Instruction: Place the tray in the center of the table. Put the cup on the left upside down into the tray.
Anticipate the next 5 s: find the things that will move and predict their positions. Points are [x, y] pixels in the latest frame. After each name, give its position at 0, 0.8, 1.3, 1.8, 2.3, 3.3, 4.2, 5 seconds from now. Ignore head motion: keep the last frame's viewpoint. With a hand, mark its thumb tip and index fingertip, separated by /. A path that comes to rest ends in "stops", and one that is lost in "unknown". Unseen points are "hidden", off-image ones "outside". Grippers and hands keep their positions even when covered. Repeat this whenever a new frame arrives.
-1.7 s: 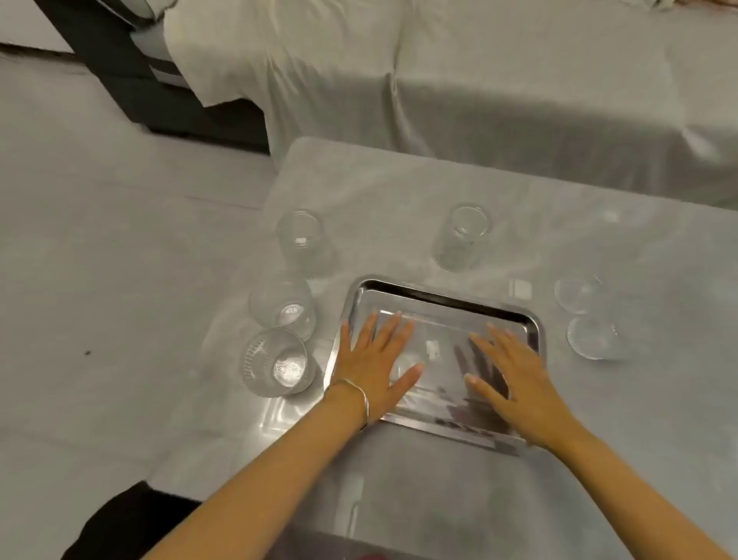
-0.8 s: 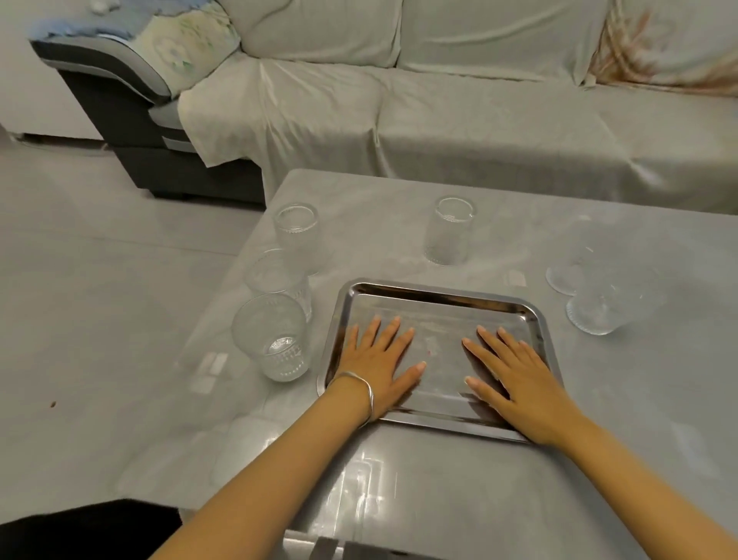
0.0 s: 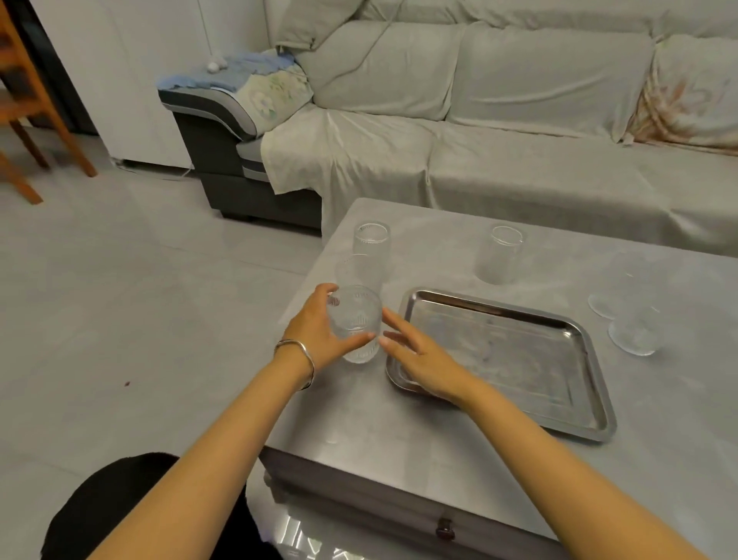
clear ribbed glass cup: [356, 323] [503, 284] [569, 322] [569, 330] [561, 334] [561, 334] [561, 334] [570, 327]
clear ribbed glass cup: [360, 275] [360, 275] [360, 275] [360, 275] [360, 275] [360, 285] [465, 268] [510, 311]
left hand: [375, 336]/[340, 287] [487, 305]/[473, 265] [561, 342]/[555, 298] [560, 345]/[553, 305] [550, 336]/[545, 300] [372, 289]/[355, 249] [461, 293]/[452, 251] [521, 334]/[499, 290]
right hand: [377, 335]/[377, 304] [535, 286]/[518, 272] [579, 324]/[584, 287] [575, 331]/[578, 294] [571, 323]/[587, 284] [364, 309]/[378, 268] [477, 255]/[480, 220] [557, 330]/[570, 288]

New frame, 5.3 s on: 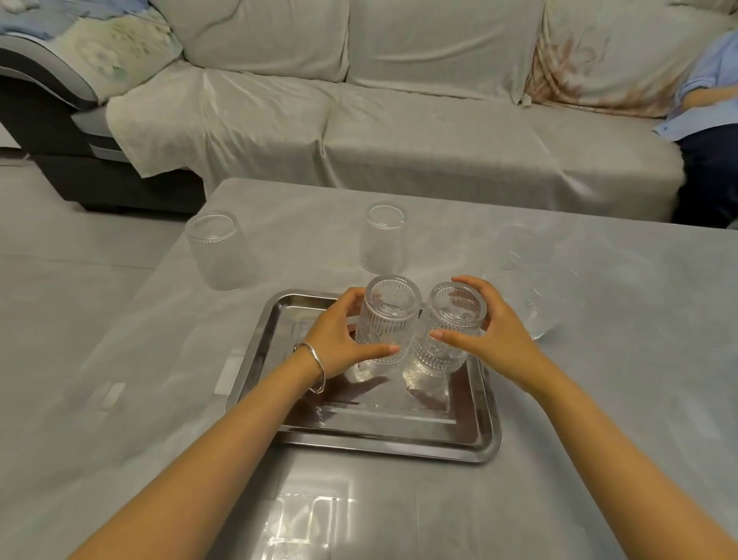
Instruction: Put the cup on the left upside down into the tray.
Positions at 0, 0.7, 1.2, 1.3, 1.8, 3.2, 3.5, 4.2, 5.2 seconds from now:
clear ribbed glass cup: [220, 251] [220, 251] [220, 251] [220, 249] [215, 243] [324, 311] [323, 312] [325, 301] [325, 301]
clear ribbed glass cup: [384, 238] [384, 238] [384, 238] [384, 238] [384, 238] [384, 238] [384, 238] [384, 238] [371, 173]
left hand: [400, 347]/[378, 293] [308, 304]/[282, 242] [210, 257]/[179, 220] [212, 253]/[194, 219] [215, 243]/[202, 211] [338, 320]/[319, 279] [335, 324]/[317, 280] [353, 196]/[354, 193] [365, 135]/[377, 130]
right hand: [431, 336]/[447, 280] [386, 296]/[406, 229] [217, 264]/[241, 223] [208, 248]/[230, 218] [207, 229]/[218, 212] [365, 322]/[367, 271] [364, 321]/[367, 270] [401, 215]/[411, 192] [384, 159]/[381, 131]

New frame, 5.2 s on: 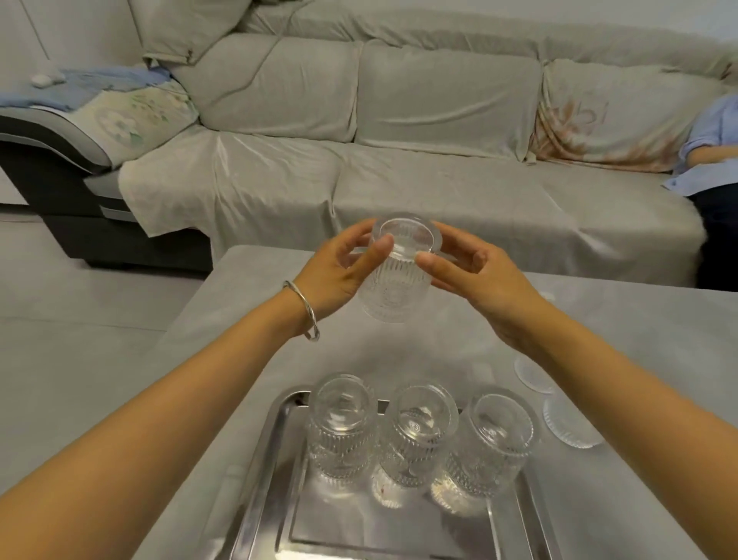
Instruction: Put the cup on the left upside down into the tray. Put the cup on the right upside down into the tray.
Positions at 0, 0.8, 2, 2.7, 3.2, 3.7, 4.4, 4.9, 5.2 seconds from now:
clear ribbed glass cup: [399, 268] [310, 536] [333, 521] stops
clear ribbed glass cup: [579, 413] [579, 413] [579, 413] [579, 413] [593, 402] [642, 390] [472, 382] [440, 501] [438, 517]
left hand: [398, 236]/[405, 221] outside/[318, 457] [328, 413]/[322, 357] [580, 365]/[558, 338] [617, 384]/[574, 362] [680, 413]/[627, 319] [459, 479]/[405, 313] [355, 520]/[344, 409] [352, 525]/[346, 413]
right hand: [419, 260]/[411, 224] outside/[327, 461] [443, 494]/[438, 393] [639, 412]/[643, 350] [607, 425]/[615, 377] [719, 399]/[664, 347] [553, 456]/[474, 375] outside/[476, 429] outside/[458, 445]

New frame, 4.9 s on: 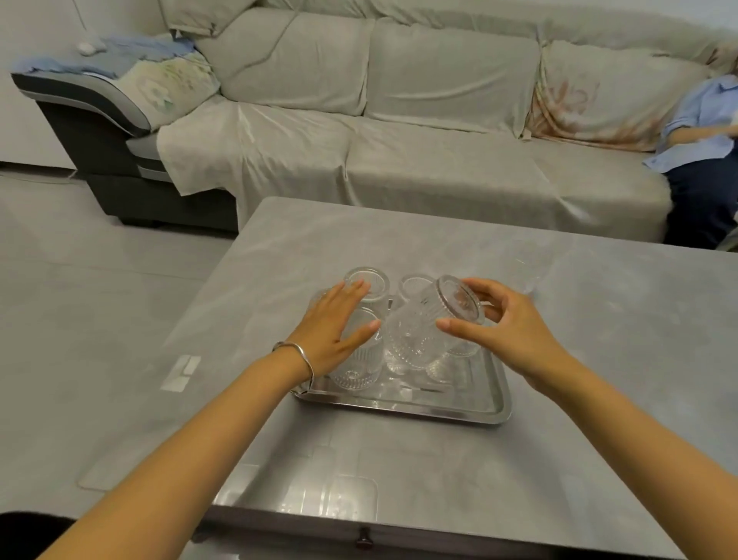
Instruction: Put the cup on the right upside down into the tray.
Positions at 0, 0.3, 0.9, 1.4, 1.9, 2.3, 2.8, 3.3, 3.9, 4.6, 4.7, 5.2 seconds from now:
clear ribbed glass cup: [429, 322] [428, 341] [413, 353] stops
clear ribbed glass cup: [525, 266] [525, 266] [525, 266] [525, 266] [525, 266] [525, 266] [521, 267] [527, 219] [514, 274] [491, 360] [487, 363] [479, 364]
left hand: [379, 325]/[368, 282] [377, 328]/[369, 285] [378, 328]/[370, 285] [385, 309]/[379, 272] [485, 258]/[471, 232] [519, 269]/[512, 231] [535, 268]/[521, 236] [518, 221]/[501, 184] [498, 332]/[469, 251] [451, 368]/[439, 293] [451, 372]/[439, 293] [454, 366]/[435, 290]
right hand: [441, 324]/[452, 280] [423, 343]/[442, 294] [398, 355]/[420, 303] [442, 316]/[452, 283] [549, 260]/[560, 238] [541, 263]/[537, 254] [549, 259]/[534, 254] [555, 234]/[523, 228] [541, 277]/[538, 236] [484, 366]/[495, 310] [478, 370]/[488, 314] [470, 365]/[481, 312]

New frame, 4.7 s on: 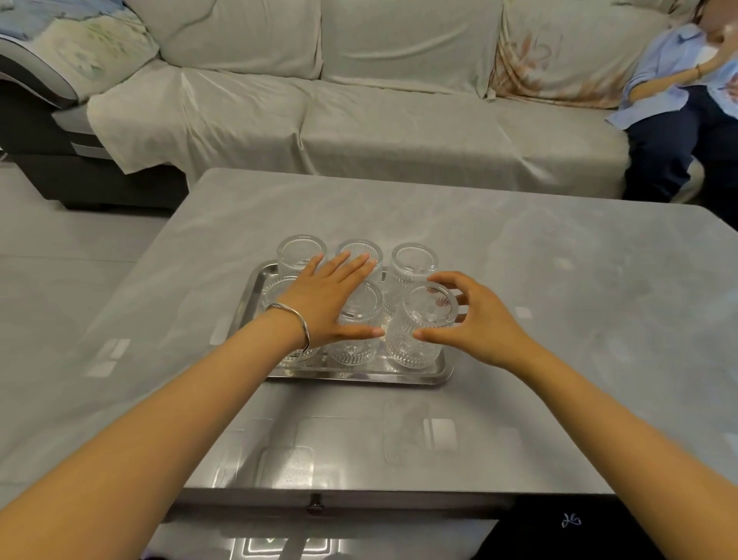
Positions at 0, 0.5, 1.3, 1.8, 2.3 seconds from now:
left hand: [382, 336]/[375, 257] [384, 329]/[371, 254] [315, 269]/[305, 232] [328, 303]/[320, 237] [326, 335]/[340, 272]
right hand: [411, 331]/[425, 275] [402, 327]/[417, 274] [392, 284]/[406, 243] [381, 304]/[389, 246] [378, 338]/[364, 284]

